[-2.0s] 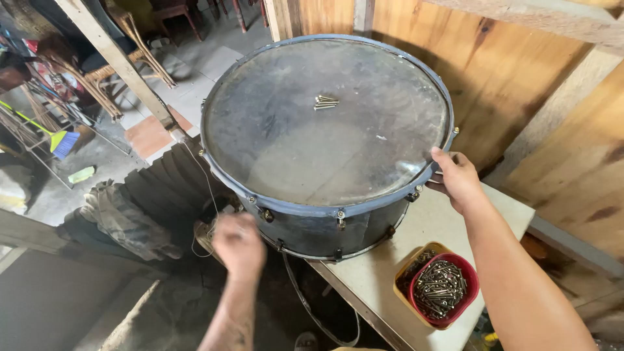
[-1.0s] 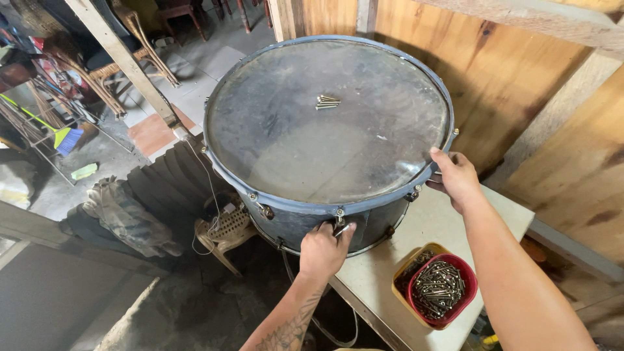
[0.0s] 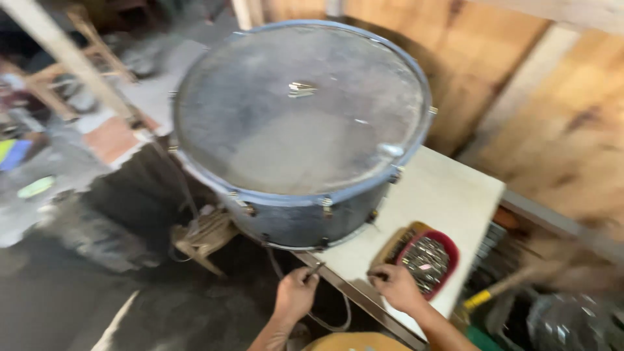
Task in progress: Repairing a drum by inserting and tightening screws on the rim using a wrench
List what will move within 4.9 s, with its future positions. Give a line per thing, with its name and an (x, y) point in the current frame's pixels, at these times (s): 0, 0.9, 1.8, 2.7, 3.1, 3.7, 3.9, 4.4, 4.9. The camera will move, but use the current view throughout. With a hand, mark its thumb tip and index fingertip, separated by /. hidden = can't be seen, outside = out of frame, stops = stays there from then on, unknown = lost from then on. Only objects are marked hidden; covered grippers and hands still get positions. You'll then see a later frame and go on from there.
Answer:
silver wrench: (311, 273) (316, 290) (302, 293) (295, 298) (295, 300) (286, 286) (294, 256) (318, 218) (321, 219)
left hand: (316, 276)/(317, 272) (321, 291)/(322, 298) (307, 294)/(309, 304) (299, 300)/(301, 306) (300, 304)/(300, 307) (299, 282)/(284, 304) (307, 247)/(305, 246) (330, 210)/(315, 218) (327, 210)/(319, 221)
right hand: (371, 278)/(368, 276) (431, 263)/(418, 248) (413, 254)/(415, 252) (433, 266)/(423, 261) (421, 254)/(423, 258) (408, 254)/(419, 256) (418, 254)/(424, 259) (370, 237)/(370, 232) (335, 217)/(333, 215)

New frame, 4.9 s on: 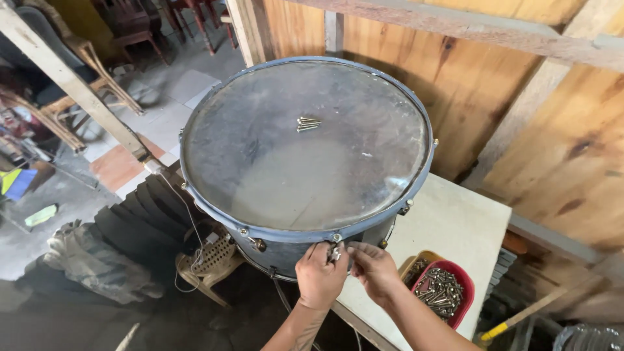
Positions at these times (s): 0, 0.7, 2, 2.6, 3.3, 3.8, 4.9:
left hand: (340, 245)/(332, 256) (349, 241)/(339, 267) (348, 241)/(334, 251) (344, 243)/(341, 259) (347, 244)/(337, 251) stops
right hand: (348, 250)/(345, 248) (347, 248)/(346, 250) (350, 248)/(358, 258) (354, 250)/(342, 247) (359, 249)/(362, 258) (361, 246)/(342, 246) (342, 245)/(357, 258)

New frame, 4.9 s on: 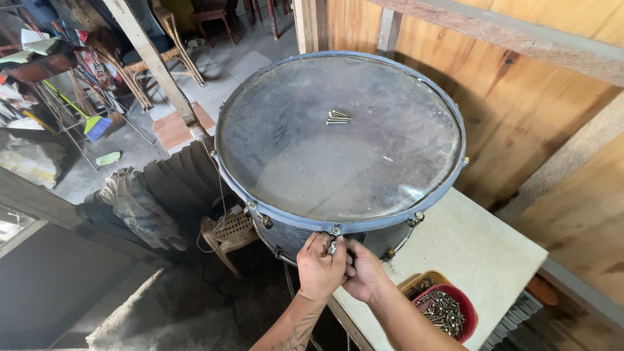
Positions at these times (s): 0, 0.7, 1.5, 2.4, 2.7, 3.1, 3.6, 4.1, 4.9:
silver wrench: (331, 249) (334, 248) (331, 248) (334, 252) (332, 250) (327, 248) (332, 249) (333, 250) (281, 219)
left hand: (338, 238)/(333, 246) (339, 238)/(332, 249) (346, 239)/(329, 251) (336, 242)/(333, 245) (340, 237)/(334, 243) (341, 236)/(333, 243) (340, 237)/(333, 242) (340, 238)/(334, 244) (305, 211)/(302, 225)
right hand: (342, 241)/(352, 256) (342, 241)/(354, 260) (344, 239)/(352, 255) (340, 240)/(350, 254) (341, 241)/(352, 256) (342, 238)/(352, 257) (342, 240)/(353, 256) (342, 241)/(353, 254) (360, 214)/(359, 228)

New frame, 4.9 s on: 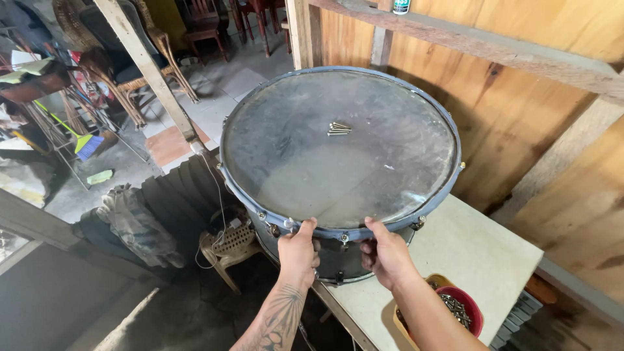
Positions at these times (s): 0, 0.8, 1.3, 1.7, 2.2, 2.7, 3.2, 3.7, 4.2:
silver wrench: (291, 226) (319, 252) (338, 257) (336, 252) (339, 253) (333, 254) (343, 260) (344, 257) (293, 228)
left hand: (314, 218)/(312, 232) (340, 246)/(330, 246) (347, 242)/(340, 252) (349, 241)/(336, 255) (350, 241)/(337, 257) (348, 241)/(338, 247) (345, 244)/(339, 253) (345, 243)/(340, 249) (315, 217)/(312, 235)
right hand: (367, 218)/(367, 232) (352, 244)/(355, 253) (349, 245)/(360, 261) (349, 246)/(360, 259) (349, 248)/(361, 258) (348, 246)/(360, 254) (346, 247)/(362, 260) (346, 245)/(361, 258) (361, 218)/(352, 242)

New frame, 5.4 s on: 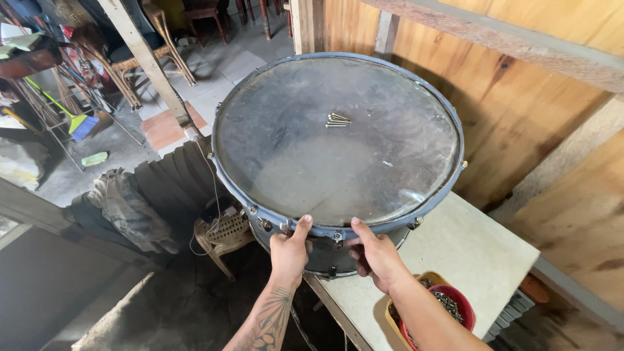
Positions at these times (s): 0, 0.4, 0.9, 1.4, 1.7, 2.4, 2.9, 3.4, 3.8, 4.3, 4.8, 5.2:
silver wrench: (286, 227) (318, 264) (328, 259) (330, 259) (327, 258) (331, 259) (329, 258) (333, 260) (335, 257) (271, 222) (220, 243) (200, 165)
left hand: (309, 215)/(306, 247) (341, 253)/(326, 245) (339, 242)/(335, 245) (338, 243)/(335, 245) (339, 243)/(334, 245) (340, 243)/(332, 254) (339, 241)/(334, 247) (339, 244)/(335, 249) (338, 243)/(333, 250) (296, 213)/(292, 227) (240, 238)/(245, 234) (210, 174)/(220, 173)
right hand: (355, 217)/(343, 245) (353, 220)/(351, 247) (355, 220)/(355, 249) (355, 219)/(359, 249) (355, 219)/(358, 249) (355, 220)/(363, 249) (355, 220)/(359, 249) (356, 220)/(363, 250) (356, 219)/(364, 251) (361, 216)/(350, 243) (364, 256)/(371, 248) (357, 261)/(390, 235)

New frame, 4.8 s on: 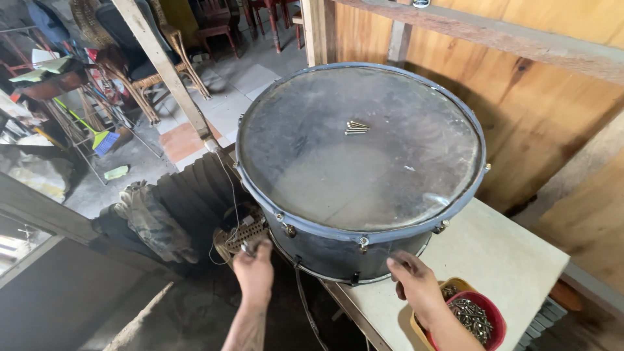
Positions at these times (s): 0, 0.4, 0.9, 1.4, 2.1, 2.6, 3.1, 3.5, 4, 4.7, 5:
silver wrench: (248, 250) (226, 175) (246, 220) (278, 253) (286, 224) (286, 226) (287, 224) (287, 228) (336, 263) (400, 278) (412, 261)
left hand: (267, 245)/(271, 240) (235, 183)/(244, 183) (258, 225)/(261, 229) (297, 241)/(296, 258) (317, 218)/(323, 227) (317, 218)/(321, 231) (316, 218)/(323, 231) (318, 219)/(316, 239) (342, 270)/(336, 269) (386, 253)/(390, 254) (391, 245)/(392, 253)
right hand: (390, 261)/(396, 253) (383, 266)/(415, 239) (412, 256)/(441, 219) (461, 238)/(460, 234) (374, 235)/(399, 258) (374, 239)/(399, 260) (380, 241)/(386, 258) (366, 252)/(370, 248) (368, 247)/(381, 266) (372, 254)/(376, 248) (376, 256)/(377, 247)

